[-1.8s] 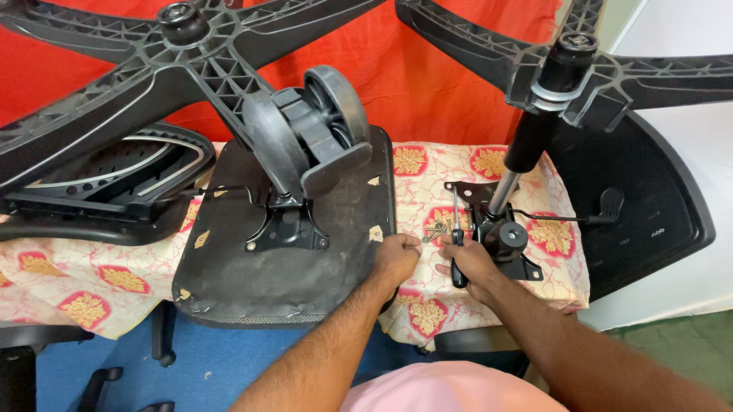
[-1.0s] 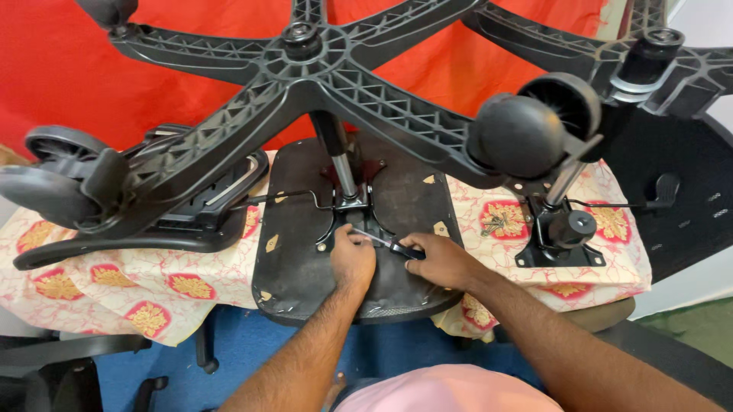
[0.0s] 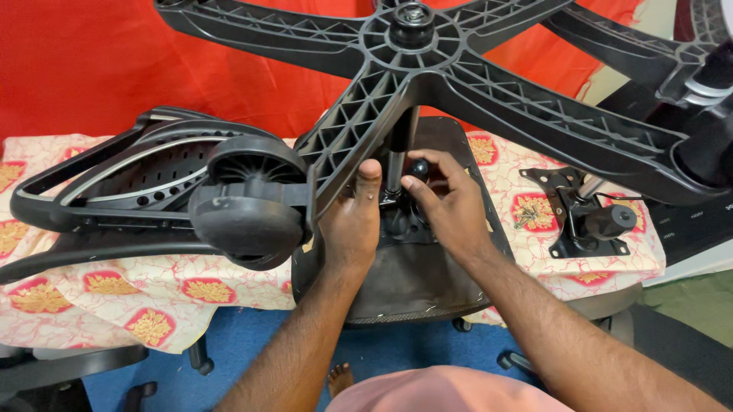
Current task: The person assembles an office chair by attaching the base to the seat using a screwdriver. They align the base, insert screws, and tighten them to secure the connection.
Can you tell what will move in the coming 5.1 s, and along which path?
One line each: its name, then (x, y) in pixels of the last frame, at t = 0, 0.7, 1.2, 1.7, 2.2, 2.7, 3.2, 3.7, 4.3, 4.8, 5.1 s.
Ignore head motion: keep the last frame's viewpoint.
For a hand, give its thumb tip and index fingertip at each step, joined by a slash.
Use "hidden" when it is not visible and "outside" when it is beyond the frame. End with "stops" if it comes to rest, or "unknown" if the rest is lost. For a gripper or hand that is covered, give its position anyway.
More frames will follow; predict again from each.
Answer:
black-handled screwdriver: (418, 172) (381, 184) (376, 191) (386, 194) (386, 198) (370, 203) (367, 200) (373, 195) stops
five-spoke chair base with casters and gas lift: (410, 48) (425, 46) stops
left hand: (374, 165)/(372, 153) (342, 139)/(354, 133) (327, 132)/(339, 133) (378, 191)/(373, 176) (383, 202)/(380, 192) (374, 209)/(382, 195) (378, 210)/(372, 201) (374, 194)/(376, 193) (375, 190)/(381, 187) (377, 191)/(381, 187) (377, 195)/(377, 194)
right hand: (403, 183)/(410, 156) (371, 195)/(379, 171) (365, 201)/(376, 181) (376, 204)/(383, 182) (380, 211)/(379, 189) (368, 217)/(358, 191) (363, 213)/(355, 185) (371, 207)/(368, 182) (371, 206)/(366, 184) (369, 208)/(368, 183) (363, 214)/(373, 183)

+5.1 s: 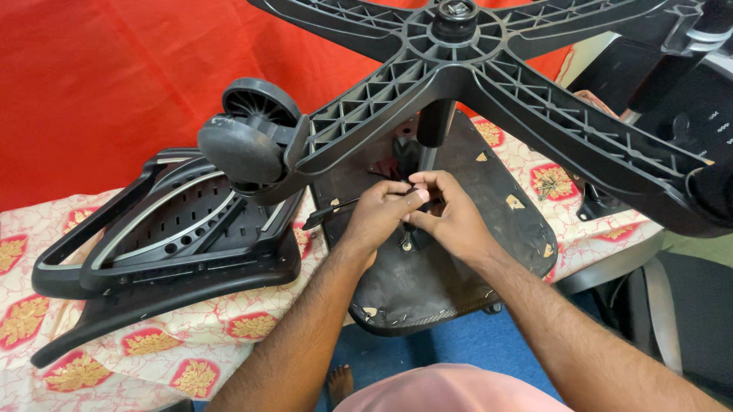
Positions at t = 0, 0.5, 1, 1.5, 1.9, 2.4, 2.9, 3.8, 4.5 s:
left hand: (420, 194)/(416, 193) (418, 201)/(417, 175) (418, 202)/(416, 179) (425, 210)/(414, 190) (419, 219)/(407, 205) (415, 215)/(414, 190) (418, 216)/(413, 195) (414, 214)/(408, 196) (415, 218)/(402, 205)
right hand: (408, 215)/(413, 183) (415, 205)/(413, 184) (412, 210)/(410, 191) (410, 201)/(415, 185) (411, 203)/(407, 185) (415, 200)/(405, 184) (411, 203)/(406, 186) (404, 206)/(408, 185) (402, 210)/(402, 190)

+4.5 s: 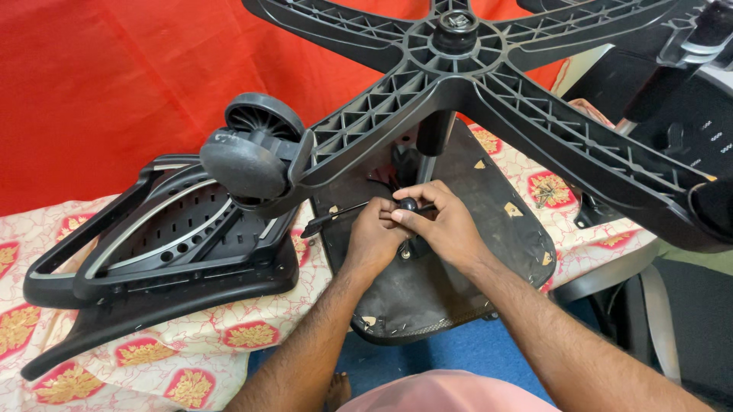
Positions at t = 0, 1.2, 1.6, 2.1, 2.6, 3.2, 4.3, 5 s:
left hand: (412, 224)/(399, 211) (410, 220)/(401, 208) (412, 223)/(411, 204) (411, 223)/(409, 200) (414, 227)/(405, 208) stops

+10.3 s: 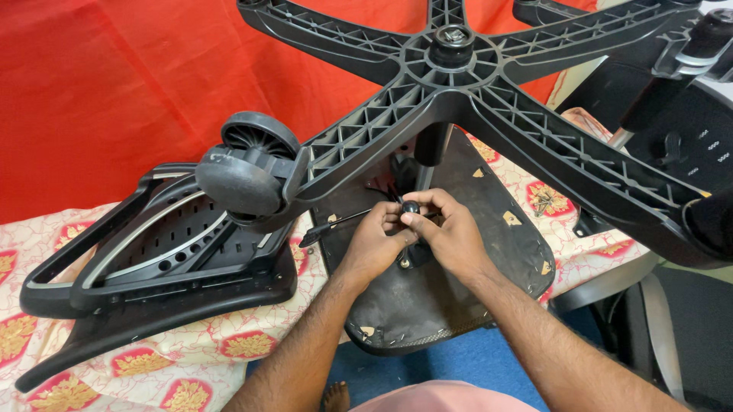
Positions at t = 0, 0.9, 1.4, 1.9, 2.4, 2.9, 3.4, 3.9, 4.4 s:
black-handled screwdriver: (410, 209) (411, 211) (410, 220) (418, 227) (434, 239) (439, 249) (454, 263) (470, 308) (553, 291)
small silver screw: (404, 263) (404, 263) hidden hidden hidden (402, 266) (404, 269) (424, 282) (514, 290)
left hand: (414, 233)/(406, 212) (414, 233)/(412, 220) (414, 235)/(415, 211) (410, 253)/(412, 238) (383, 264)/(380, 251) (399, 268)/(407, 249) (406, 273)/(405, 267) (422, 278)/(412, 278) (503, 283)/(504, 285)
right hand: (407, 218)/(406, 201) (410, 222)/(408, 200) (413, 225)/(408, 212) (421, 222)/(417, 212) (432, 243)/(442, 226) (456, 244)/(465, 232) (471, 263)/(483, 248) (486, 327)/(490, 323) (535, 293)/(520, 279)

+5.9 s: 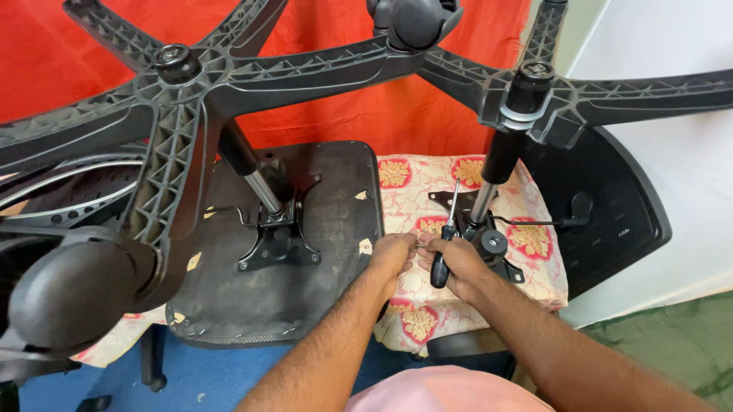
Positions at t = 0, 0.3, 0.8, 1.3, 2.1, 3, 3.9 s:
black-handled screwdriver: (446, 238) (438, 232) (438, 237) (407, 256) (407, 256) hidden hidden
five-spoke chair base with casters and gas lift: (181, 82) (181, 82) (181, 82) (181, 82) (181, 82) (199, 68) (153, 60)
left hand: (414, 235)/(416, 241) (413, 227)/(419, 237) (410, 236)/(413, 242) (374, 246)/(368, 241) (254, 280)/(252, 274) (221, 223)/(221, 215) (224, 205)/(225, 191)
right hand: (429, 244)/(421, 238) (424, 240)/(418, 238) (425, 243)/(420, 238) (409, 265)/(406, 247) (275, 268)/(284, 252) (226, 186)/(253, 162) (146, 133)/(185, 116)

